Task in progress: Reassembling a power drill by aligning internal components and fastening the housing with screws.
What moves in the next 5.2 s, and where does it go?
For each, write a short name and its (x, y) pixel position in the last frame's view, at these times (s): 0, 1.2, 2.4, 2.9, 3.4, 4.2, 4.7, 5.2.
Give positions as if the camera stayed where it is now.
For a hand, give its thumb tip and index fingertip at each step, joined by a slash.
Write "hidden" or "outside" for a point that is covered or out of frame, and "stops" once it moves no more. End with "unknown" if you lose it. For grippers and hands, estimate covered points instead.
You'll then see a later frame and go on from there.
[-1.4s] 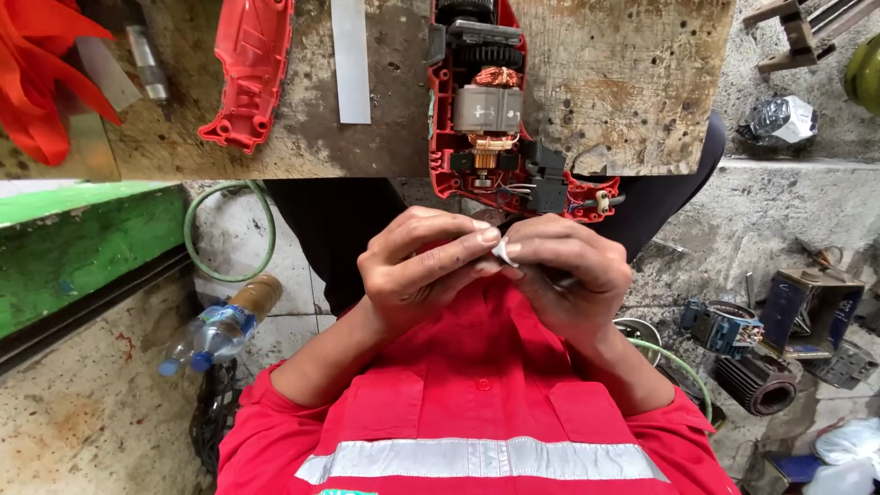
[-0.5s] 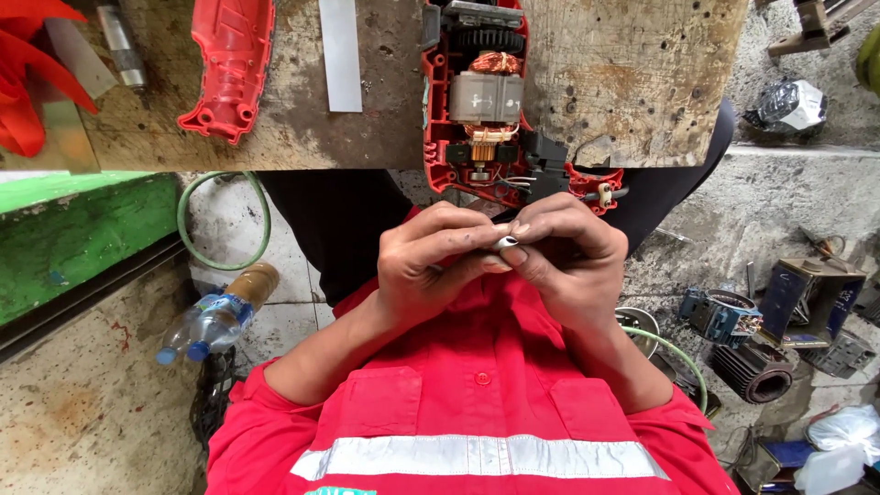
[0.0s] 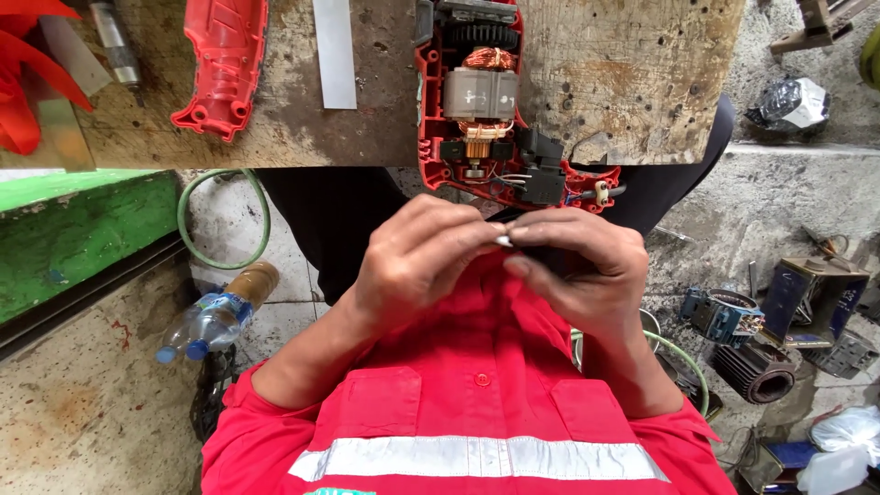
small folded white paper piece: (505, 241) (513, 227) (482, 177) (523, 177) (484, 176) (471, 171) (470, 174) hidden
left hand: (493, 235)/(498, 231) (504, 229)/(500, 216) (452, 183)/(438, 156) (456, 185)/(440, 157) (459, 186)/(439, 160) (458, 183)/(438, 159) (456, 185)/(438, 157) (448, 184)/(439, 158)
right hand: (503, 259)/(511, 234) (525, 228)/(524, 226) (496, 185)/(502, 178) (530, 184)/(557, 179) (489, 181)/(504, 179) (488, 189)/(480, 179) (478, 187)/(479, 181) (471, 175)/(488, 194)

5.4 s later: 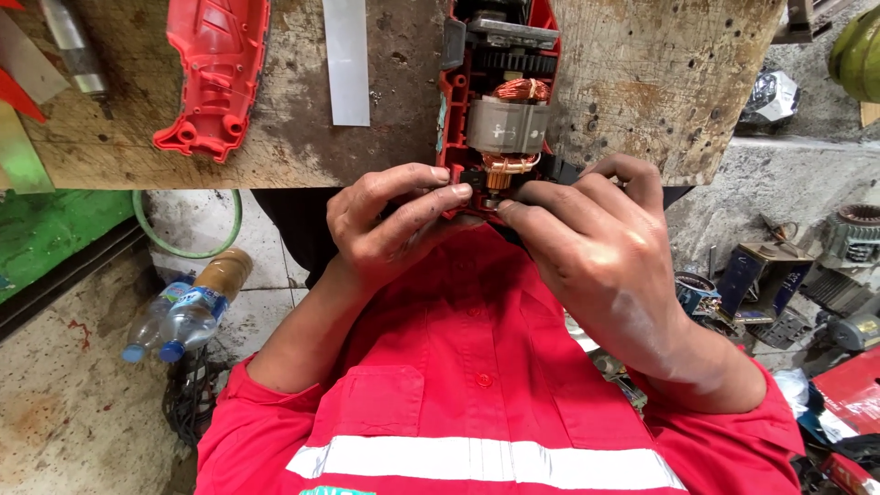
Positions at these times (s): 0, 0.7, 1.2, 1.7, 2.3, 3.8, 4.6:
small folded white paper piece: hidden hidden hidden hidden (602, 211) (567, 248) (489, 186)
red drill body with exposed motor: (506, 132) (509, 137) (507, 135) (510, 138) (513, 128) (521, 146) (521, 146)
left hand: (472, 214)/(462, 190) (466, 214)/(463, 195) (473, 218)/(464, 193) (476, 220)/(463, 196) (459, 205)/(467, 192) (559, 237)/(560, 244) (479, 193)/(466, 183)
right hand: (510, 205)/(507, 209) (515, 209)/(515, 233) (516, 206)/(510, 203) (515, 201)/(512, 206) (608, 215)/(623, 216) (574, 241)/(582, 230) (642, 229)/(663, 217)

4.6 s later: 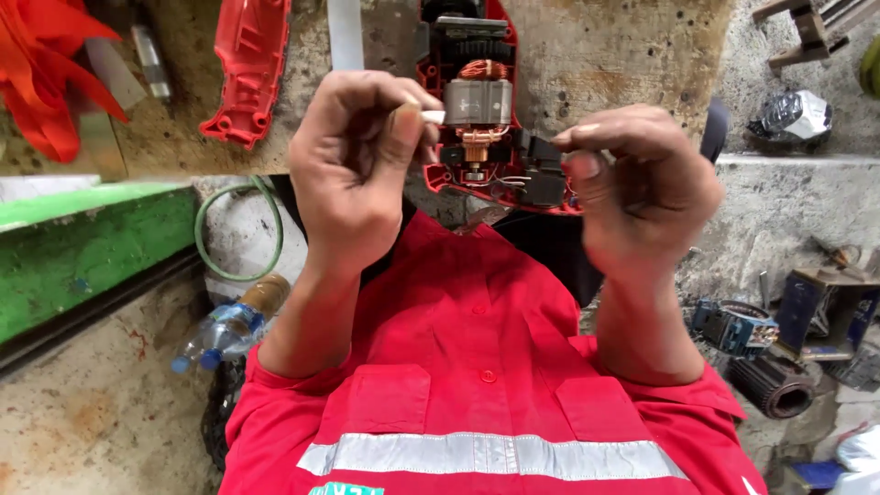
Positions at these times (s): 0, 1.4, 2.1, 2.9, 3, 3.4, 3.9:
small folded white paper piece: (432, 117) (315, 71) stops
red drill body with exposed motor: (478, 109) (475, 105) (476, 104) (484, 100) (485, 100) (494, 100) (493, 99)
left hand: (415, 111)/(407, 109) (463, 193)/(454, 151) (465, 181)/(453, 148) (478, 121)/(464, 88) (479, 123)/(465, 82) (465, 112)/(481, 87) (477, 135)/(478, 87)
right hand: (572, 152)/(591, 142) (477, 187)/(484, 162) stops

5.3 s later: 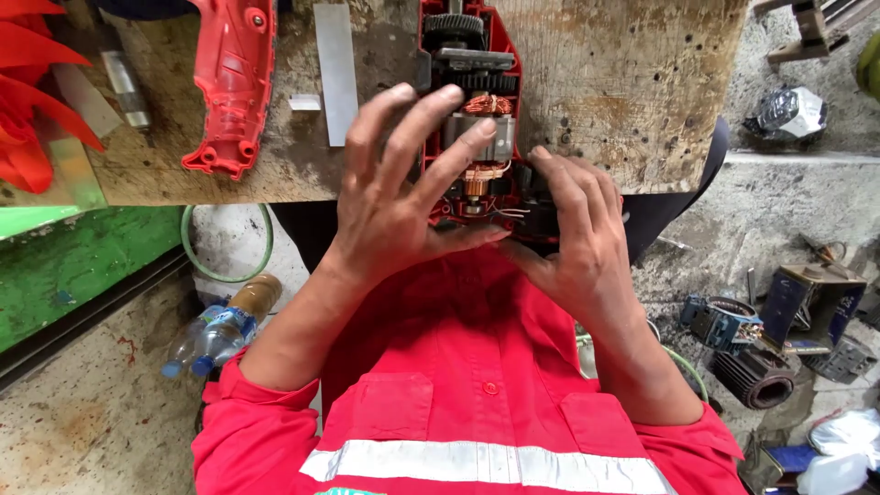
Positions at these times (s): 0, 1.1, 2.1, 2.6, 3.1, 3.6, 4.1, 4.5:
red drill body with exposed motor: (484, 143) (480, 144) (501, 161) (519, 176) (477, 128) (470, 131) (470, 135) (470, 141)
red drill housing cover: (235, 66) outside (762, 212) (865, 298) (837, 315) (822, 294) (702, 212) (655, 196)
left hand: (508, 228)/(486, 127) (248, 1)/outside (627, 282)/(604, 80) (639, 293)/(665, 235) (550, 255)/(542, 252) (564, 222)/(561, 205) (542, 220)/(562, 210) (528, 204)/(562, 217)
right hand: (495, 232)/(539, 160) (492, 240)/(534, 162) (682, 284)/(797, 105) (843, 293)/(783, 137) (864, 286)/(773, 241) (761, 371)/(782, 233) (650, 301)/(796, 229) (599, 280)/(727, 215)

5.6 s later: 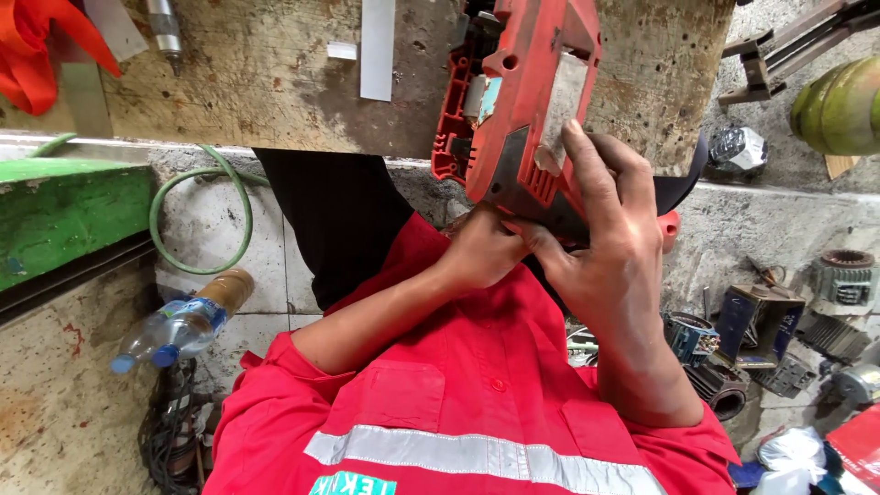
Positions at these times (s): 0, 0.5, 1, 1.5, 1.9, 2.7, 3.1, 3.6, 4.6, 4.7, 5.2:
red drill body with exposed motor: (465, 104) (451, 123) (442, 146) (562, 171) (554, 171) (555, 171) (549, 172) (541, 174) (437, 142) (428, 139) (525, 179)
red drill housing cover: (536, 117) (511, 110) (503, 115) (511, 122) (507, 124) (512, 126) (489, 134) (495, 131) (506, 133) (495, 140) (505, 166)
left hand: (547, 229)/(562, 212) (536, 240)/(543, 242) (552, 248)/(560, 238) (543, 251)/(553, 233) (540, 253)/(526, 245) (526, 247)/(541, 213) (493, 200)/(525, 198) (502, 193)/(530, 205) outside outside/(503, 12) (536, 89)/outside
right hand: (533, 219)/(575, 130) (506, 212)/(545, 122) (496, 215)/(535, 129) (550, 233)/(586, 177) (550, 227)/(580, 176) (561, 238)/(576, 186) (561, 230)/(567, 196) (606, 226)/(633, 169) (546, 247)/(546, 217) (538, 254)/(544, 213) (542, 255)/(565, 204)

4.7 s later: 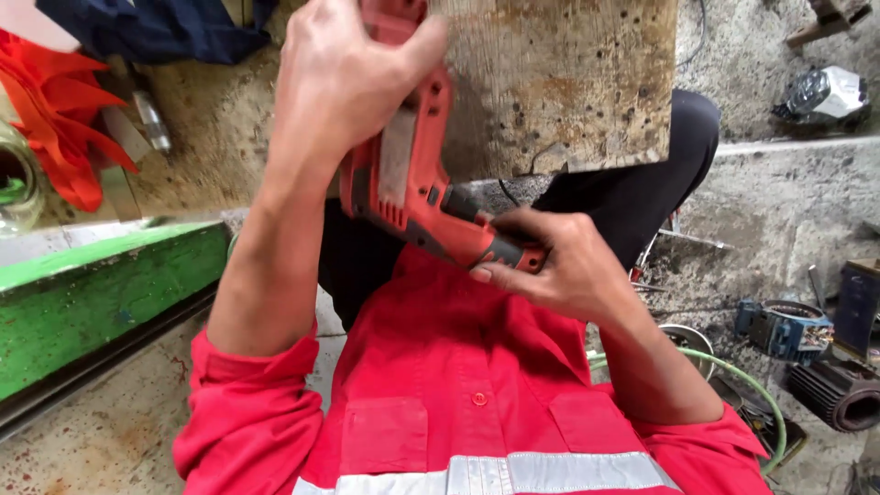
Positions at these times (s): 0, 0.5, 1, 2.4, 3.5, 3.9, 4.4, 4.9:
red drill body with exposed motor: (352, 182) (454, 198) (457, 201) (427, 215) (479, 257) (472, 257) (474, 248) (438, 204)
red drill housing cover: (408, 172) (421, 194) (424, 193) (390, 205) (394, 204) (397, 202) (402, 204) (414, 215)
left hand: (442, 16)/(385, 58) (446, 115)/outside (452, 117)/outside (439, 115)/(391, 87) (437, 110)/(382, 81) (432, 110)/(386, 73) (442, 108)/(396, 66) (452, 110)/(387, 30)
right hand: (478, 271)/(491, 227) (482, 272)/(492, 219) (477, 288)/(496, 226) (441, 218)/(426, 189) (420, 207)/(437, 153) (421, 203)/(428, 183) (421, 207)/(423, 185) (443, 222)/(470, 208)

